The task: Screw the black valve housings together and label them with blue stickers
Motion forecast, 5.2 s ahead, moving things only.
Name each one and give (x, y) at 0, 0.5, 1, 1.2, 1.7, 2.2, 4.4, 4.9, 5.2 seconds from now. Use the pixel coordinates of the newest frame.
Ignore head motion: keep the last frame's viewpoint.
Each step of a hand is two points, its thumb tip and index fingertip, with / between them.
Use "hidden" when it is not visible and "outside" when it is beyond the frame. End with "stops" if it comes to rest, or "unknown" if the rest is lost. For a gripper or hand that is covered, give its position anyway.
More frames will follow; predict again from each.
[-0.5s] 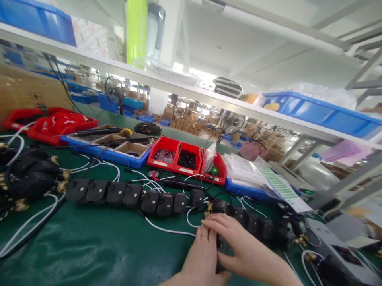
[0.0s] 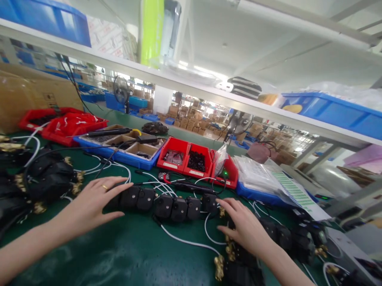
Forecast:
row of black valve housings: (149, 200) (152, 203) (156, 205) (155, 203) (155, 205) (153, 217) (152, 227) stops
left hand: (118, 206)/(130, 187) (101, 200)/(126, 184) unknown
right hand: (223, 230)/(215, 207) (206, 220)/(196, 199) (201, 226)/(192, 195) (196, 221)/(190, 194) (192, 223)/(182, 202) (196, 236)/(183, 211) (153, 173)/(155, 173) outside outside

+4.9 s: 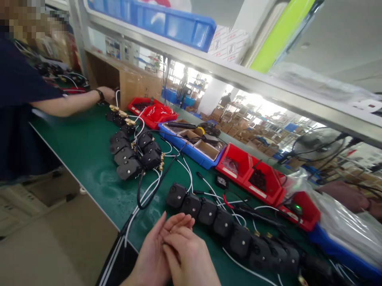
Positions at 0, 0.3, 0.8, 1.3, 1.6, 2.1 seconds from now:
handful of small silver screws: hidden (159, 243) (156, 236) (152, 230) (152, 232) (152, 236)
left hand: (169, 216)/(181, 216) (162, 212)/(175, 214) (160, 209)/(173, 212) (157, 203)/(171, 206) (158, 205)/(169, 206) (157, 209)/(168, 206)
right hand: (169, 248)/(157, 248) (168, 244)/(155, 238) (160, 247)/(154, 234) (162, 238)/(153, 235) (161, 233)/(151, 234) (164, 220)/(154, 226)

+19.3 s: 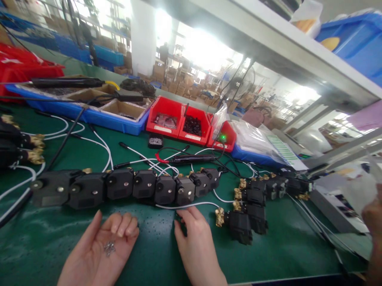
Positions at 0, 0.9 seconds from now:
right hand: (183, 222)/(173, 216) (171, 198)/(163, 202)

